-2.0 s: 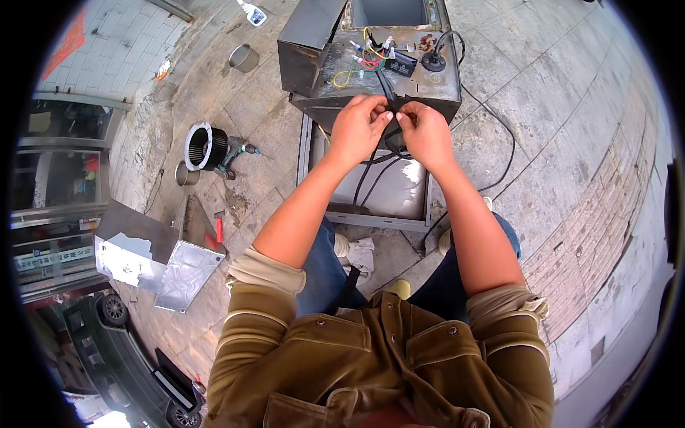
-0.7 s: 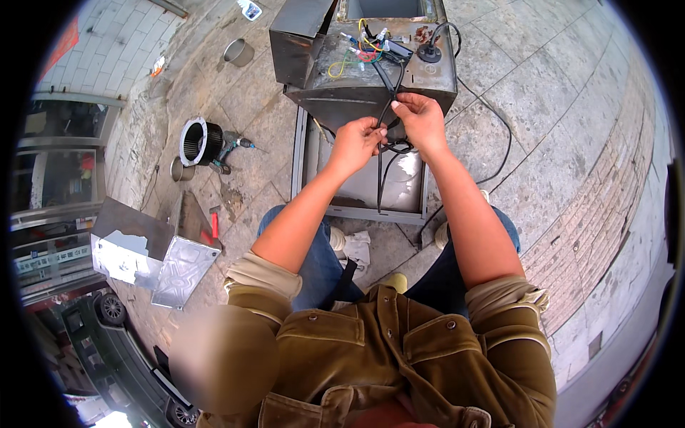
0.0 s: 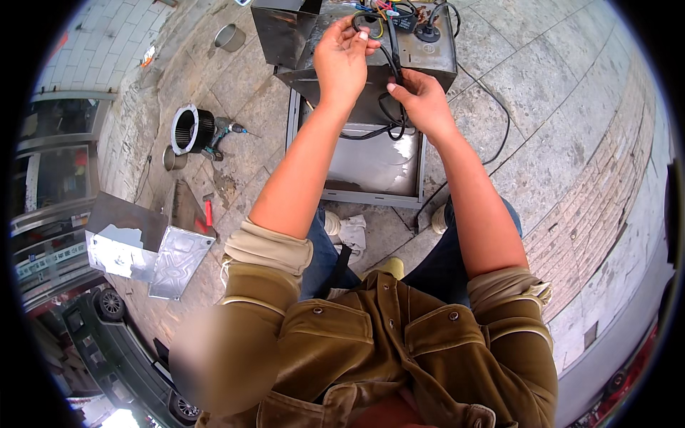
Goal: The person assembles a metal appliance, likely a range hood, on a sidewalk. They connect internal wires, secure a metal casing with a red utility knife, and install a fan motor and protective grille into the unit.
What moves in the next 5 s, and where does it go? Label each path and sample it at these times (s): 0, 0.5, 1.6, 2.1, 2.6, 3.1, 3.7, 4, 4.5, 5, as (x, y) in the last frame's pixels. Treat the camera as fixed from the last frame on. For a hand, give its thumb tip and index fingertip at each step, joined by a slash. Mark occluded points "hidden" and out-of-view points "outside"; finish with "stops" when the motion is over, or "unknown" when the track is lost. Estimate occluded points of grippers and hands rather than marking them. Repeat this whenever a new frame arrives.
black cable bundle: (397, 83) (400, 91) (430, 112) (420, 117) (406, 112) (403, 110) (402, 112) (399, 110) (399, 106) (390, 105)
left hand: (365, 32)/(358, 18) (359, 58)/(344, 34) (378, 142)/(388, 130) (359, 147)/(372, 136) (329, 149)/(337, 137) (353, 161)/(356, 154) (347, 157)/(351, 152) (341, 161)/(347, 153) (331, 158)/(337, 147) (347, 108)/(342, 97)
right hand: (388, 85)/(387, 81) (394, 89)/(403, 90) (409, 98)/(416, 89) (414, 100)/(416, 87) (411, 105)/(412, 93) (409, 106)/(413, 92) (410, 107)/(415, 92) (412, 107)/(417, 92) (413, 108)/(417, 91) (414, 99)/(410, 81)

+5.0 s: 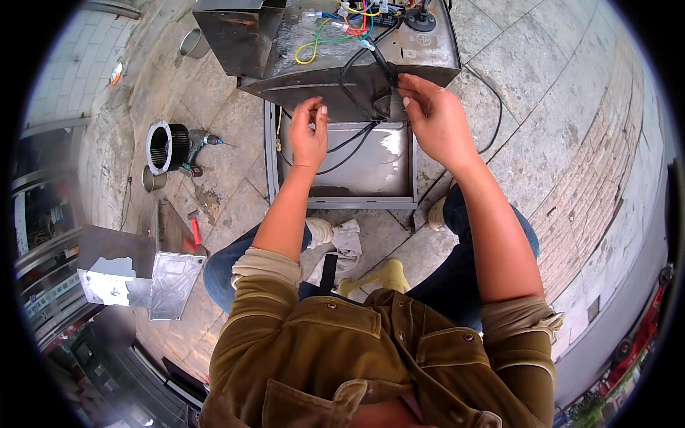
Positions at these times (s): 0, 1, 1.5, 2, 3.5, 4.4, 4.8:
black cable bundle: (381, 109) (388, 106) (385, 110) (382, 114) (398, 112) stops
left hand: (328, 111)/(321, 99) (378, 93)/(372, 90) (378, 72)/(374, 59) (375, 67)/(377, 52) (377, 117)/(377, 108) (380, 126)/(376, 122) (380, 118)/(379, 117)
right hand: (409, 100)/(403, 79) (392, 86)/(398, 76) (392, 96)/(396, 89) (385, 86)/(392, 86) (394, 137)/(399, 128) (384, 121)/(385, 121) (385, 122)/(390, 119)

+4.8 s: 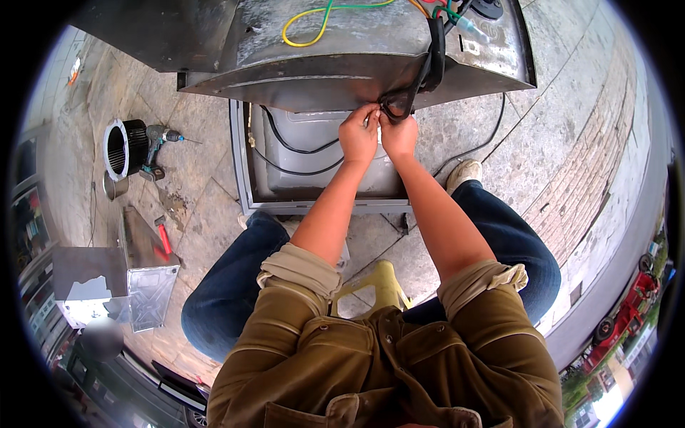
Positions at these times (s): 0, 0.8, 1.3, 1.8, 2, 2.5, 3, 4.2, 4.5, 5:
black cable bundle: (398, 105) (408, 87) (407, 85) (406, 89) (392, 78) (388, 97) (392, 99) (404, 76) (423, 52) (415, 131)
left hand: (377, 111)/(375, 109) (413, 94)/(399, 78) (413, 92)/(415, 72) (423, 109)/(424, 84) (402, 90)/(406, 79) (397, 84)/(407, 73) (410, 94)/(412, 77) (412, 91)/(395, 93) (422, 77)/(411, 75) unknown
right hand: (381, 114)/(386, 110) (379, 108)/(385, 109) (376, 106)/(382, 110) (376, 105)/(382, 107) (378, 100)/(376, 99) (389, 95)/(380, 101) (384, 95)/(379, 98) (447, 85)/(456, 79) (439, 52)/(445, 30) (428, 46)/(431, 39)

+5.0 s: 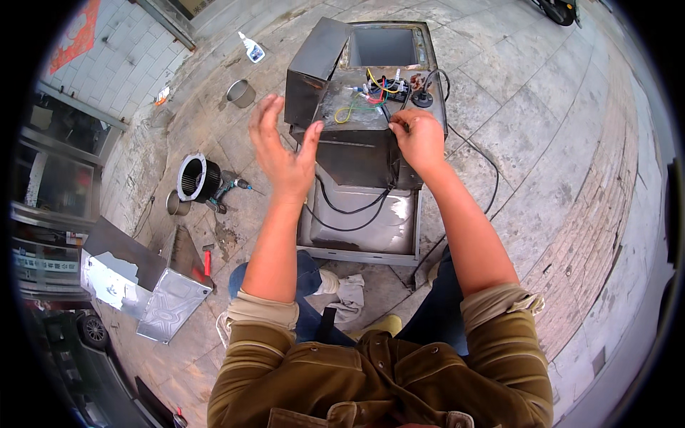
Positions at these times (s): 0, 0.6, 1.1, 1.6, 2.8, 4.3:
metal box cover with white label: (314, 73) (363, 75) (359, 74) (361, 78) (365, 87) (368, 87)
left hand: (315, 120)/(282, 97) (367, 108)/(364, 70) (346, 113)/(343, 51) (349, 114)/(344, 55) (359, 125)/(363, 74) (383, 117)/(406, 62)
right hand: (394, 126)/(395, 122) (405, 123)/(408, 104) (401, 108)/(396, 99) (395, 104)/(387, 89) (411, 109)/(411, 104) (410, 103)/(410, 81)

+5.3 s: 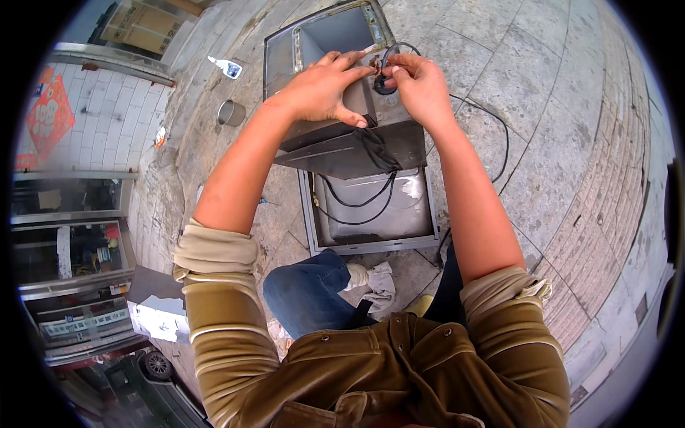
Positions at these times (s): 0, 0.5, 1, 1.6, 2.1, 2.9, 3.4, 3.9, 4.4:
metal box cover with white label: (330, 105) (329, 103) (322, 100) (359, 80) (334, 96) (317, 102) (315, 105) (321, 103) (320, 103)
left hand: (358, 126)/(369, 65) (354, 127)/(367, 68) (334, 113)/(322, 68) (276, 149)/(277, 138) (271, 155)/(268, 143) (362, 117)/(363, 87) (359, 123)/(360, 87) (362, 63)/(354, 53) (355, 54)/(355, 55)
right hand: (395, 68)/(390, 61) (403, 77)/(396, 69) (364, 108)/(371, 94) (403, 90)/(411, 71) (379, 103)/(384, 83) (373, 101)/(371, 101) (363, 120)/(364, 98) stops

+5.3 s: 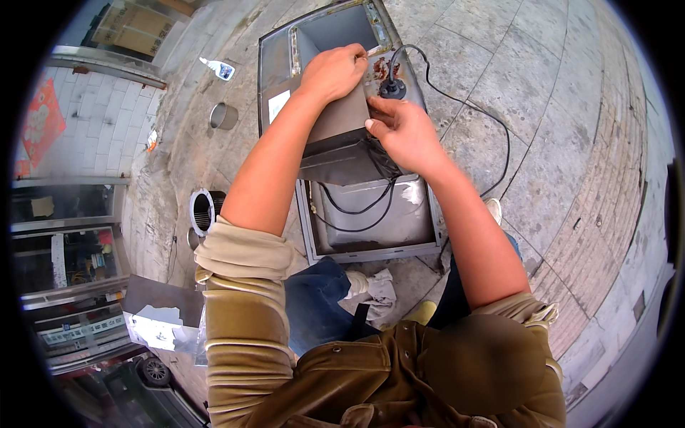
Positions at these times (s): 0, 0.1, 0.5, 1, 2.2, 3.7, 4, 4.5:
metal box cover with white label: (321, 109) (321, 106) (321, 108) (322, 109) (323, 113) (320, 120) (334, 116) (322, 104)
left hand: (363, 58)/(360, 57) (359, 57)/(356, 57) (351, 53)/(351, 57) (355, 58)/(353, 60) (369, 66)/(358, 75) (372, 70)/(361, 74) (377, 81)/(373, 77) (362, 136)/(377, 124)
right hand: (368, 125)/(368, 104) (366, 123)/(366, 102) (390, 102)/(382, 88) (353, 160)/(373, 119) (358, 123)/(374, 127) (351, 148)/(362, 108) (379, 135)/(377, 109) (412, 129)/(398, 118)

